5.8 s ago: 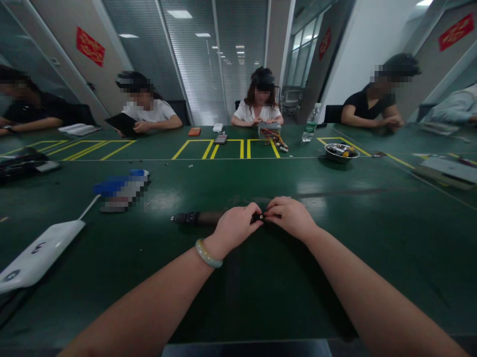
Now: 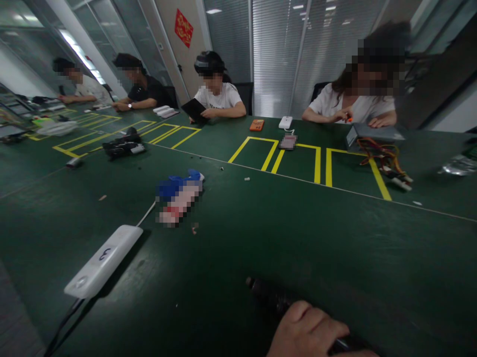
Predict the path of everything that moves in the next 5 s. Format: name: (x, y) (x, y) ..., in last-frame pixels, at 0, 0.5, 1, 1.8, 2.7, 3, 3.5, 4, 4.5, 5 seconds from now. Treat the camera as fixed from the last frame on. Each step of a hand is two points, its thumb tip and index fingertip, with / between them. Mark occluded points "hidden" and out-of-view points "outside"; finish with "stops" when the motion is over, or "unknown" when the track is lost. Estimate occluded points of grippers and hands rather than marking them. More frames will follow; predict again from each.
dark electric screwdriver: (298, 314) (318, 341) (308, 353) outside (289, 333) (290, 342) (290, 341) (291, 344) (289, 348) (289, 352)

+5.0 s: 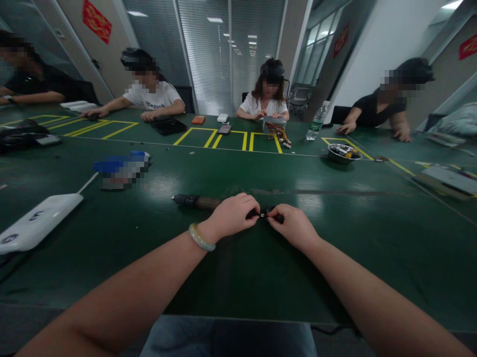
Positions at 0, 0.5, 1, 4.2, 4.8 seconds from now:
dark electric screwdriver: (216, 205) (216, 205) (216, 205) (360, 205) (241, 199)
black power cable: (276, 217) (272, 218) (269, 217) hidden (302, 238)
left hand: (257, 217)/(258, 213) (257, 216)/(258, 214) (258, 217)/(257, 214) (256, 239)/(260, 236) (261, 221)/(269, 203)
right hand: (272, 219)/(270, 219) (269, 218)/(266, 218) (268, 216)/(266, 216) (366, 214)/(376, 204) (254, 202)/(251, 194)

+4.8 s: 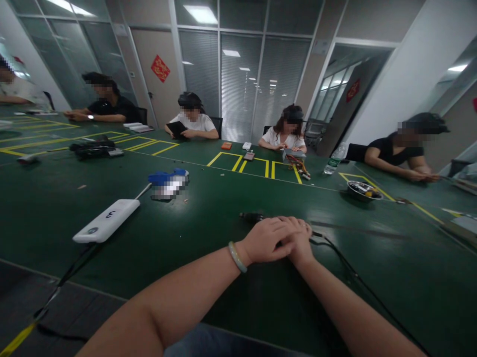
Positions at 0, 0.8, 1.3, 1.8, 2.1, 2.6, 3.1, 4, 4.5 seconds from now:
dark electric screwdriver: (273, 224) (248, 222) stops
black power cable: (344, 262) (344, 262) (322, 236) (326, 240) (322, 240) (312, 240) (308, 244) (304, 244) (303, 245)
left hand: (296, 247)/(302, 231) (282, 240)/(285, 225) (277, 244)/(281, 234) (284, 242)/(284, 238) (288, 246)/(285, 238) (282, 244)/(284, 240) stops
right hand: (282, 228)/(278, 220) (331, 289)/(349, 264) (312, 235)/(303, 231) (315, 246)/(304, 235) (313, 245)/(309, 244) (297, 240)/(295, 239) (293, 244)/(292, 243) stops

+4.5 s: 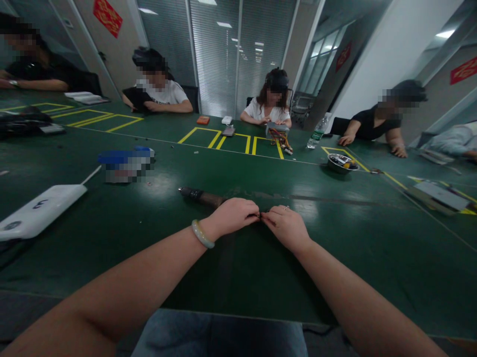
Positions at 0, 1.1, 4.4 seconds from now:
dark electric screwdriver: (218, 201) (225, 204) (247, 201)
black power cable: (268, 220) hidden (319, 239)
left hand: (259, 220)/(257, 218) (264, 228)/(271, 213) (264, 218)/(274, 203)

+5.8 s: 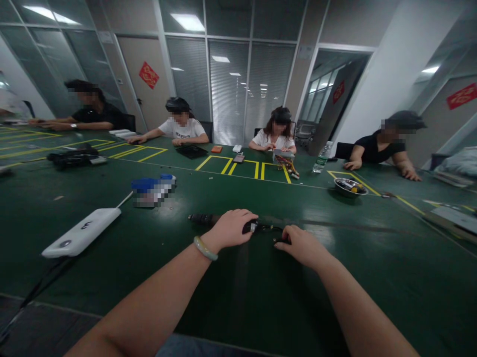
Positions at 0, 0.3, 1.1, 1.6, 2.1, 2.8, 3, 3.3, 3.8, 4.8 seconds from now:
dark electric screwdriver: (224, 222) (227, 221) (233, 225) stops
left hand: (253, 233)/(259, 218) (263, 232)/(267, 226) (268, 242)/(268, 237) stops
right hand: (279, 243)/(285, 241) (287, 246)/(286, 246) (285, 229)/(283, 229) (279, 240)/(277, 239) (277, 238)/(276, 239) stops

